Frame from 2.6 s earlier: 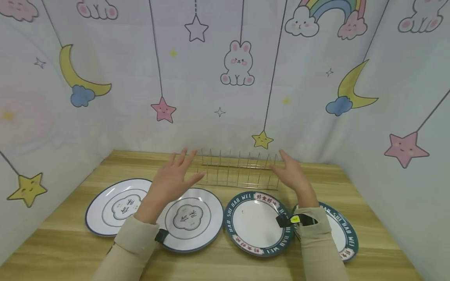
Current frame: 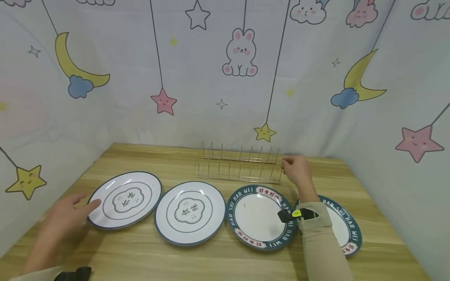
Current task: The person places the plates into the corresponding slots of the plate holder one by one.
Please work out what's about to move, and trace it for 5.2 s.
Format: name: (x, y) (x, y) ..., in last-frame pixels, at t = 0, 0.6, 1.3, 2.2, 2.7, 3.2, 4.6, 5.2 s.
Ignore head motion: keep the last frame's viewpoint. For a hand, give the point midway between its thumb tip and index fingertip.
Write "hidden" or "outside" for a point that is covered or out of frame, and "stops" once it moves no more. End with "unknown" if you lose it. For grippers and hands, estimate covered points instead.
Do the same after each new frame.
white plate with thin blue rim: (126, 201) (126, 200) (127, 201) (127, 198) (124, 191) (120, 179) (168, 146) (179, 145)
left hand: (91, 193) (93, 197) (100, 198) (94, 195) (92, 187) (90, 176) (140, 144) (156, 141)

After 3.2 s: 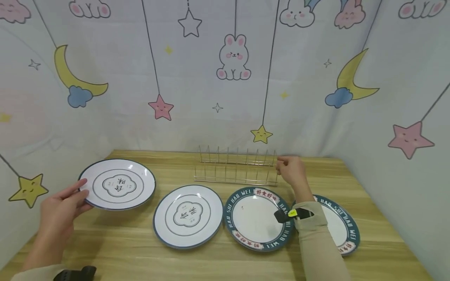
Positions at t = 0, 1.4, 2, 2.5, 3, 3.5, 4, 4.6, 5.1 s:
white plate with thin blue rim: (117, 184) (162, 150) (173, 149) (182, 145) (189, 143) (193, 142) (198, 151) stops
left hand: (89, 182) (137, 149) (152, 146) (164, 142) (176, 142) (182, 142) (190, 147) (192, 148) (194, 149)

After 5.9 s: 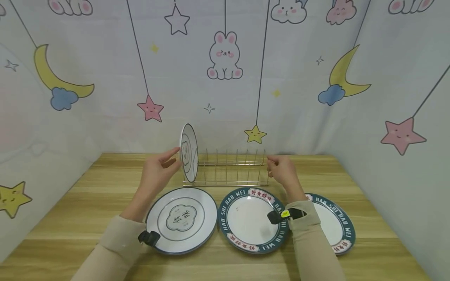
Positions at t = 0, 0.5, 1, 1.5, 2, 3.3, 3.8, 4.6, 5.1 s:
left hand: (178, 155) (166, 161) (154, 174) (149, 187) (150, 197) (156, 208) (156, 207) (153, 203) (149, 201)

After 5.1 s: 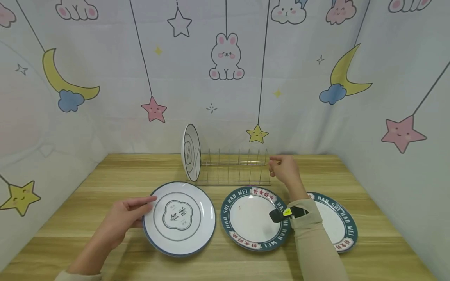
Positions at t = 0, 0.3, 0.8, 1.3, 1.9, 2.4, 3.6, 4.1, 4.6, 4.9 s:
white plate with thin blue rim: (179, 218) (179, 218) (180, 212) (181, 200) (182, 187) (182, 181) (184, 161) (186, 155) (185, 151) (187, 149)
left hand: (153, 200) (153, 199) (155, 195) (154, 184) (153, 167) (152, 159) (155, 145) (162, 142) (163, 137) (165, 135)

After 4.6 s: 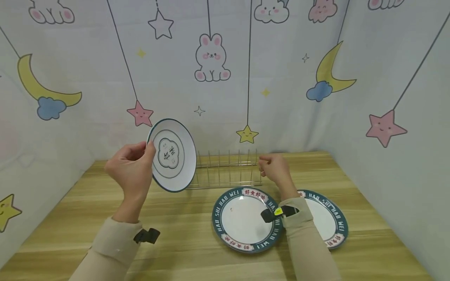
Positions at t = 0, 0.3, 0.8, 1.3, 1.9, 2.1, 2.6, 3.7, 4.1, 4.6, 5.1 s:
white plate with thin blue rim: (171, 155) (172, 153) (175, 153) (179, 154) (185, 160) (186, 158) (188, 157) (190, 154) stops
left hand: (147, 141) (149, 139) (154, 139) (162, 141) (173, 147) (173, 147) (177, 149) (180, 159) (183, 167) (198, 186) (206, 194)

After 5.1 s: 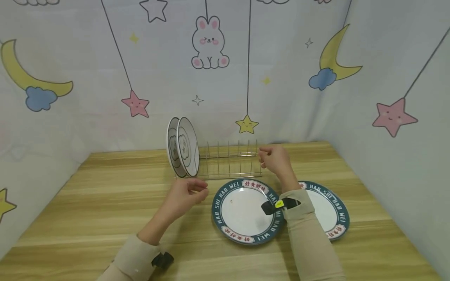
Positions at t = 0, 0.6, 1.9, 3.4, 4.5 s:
plate with lettered teal rim: (247, 211) (247, 211) (247, 211) (241, 206) (228, 196)
left hand: (205, 188) (209, 195) (216, 198) (213, 192) (205, 178)

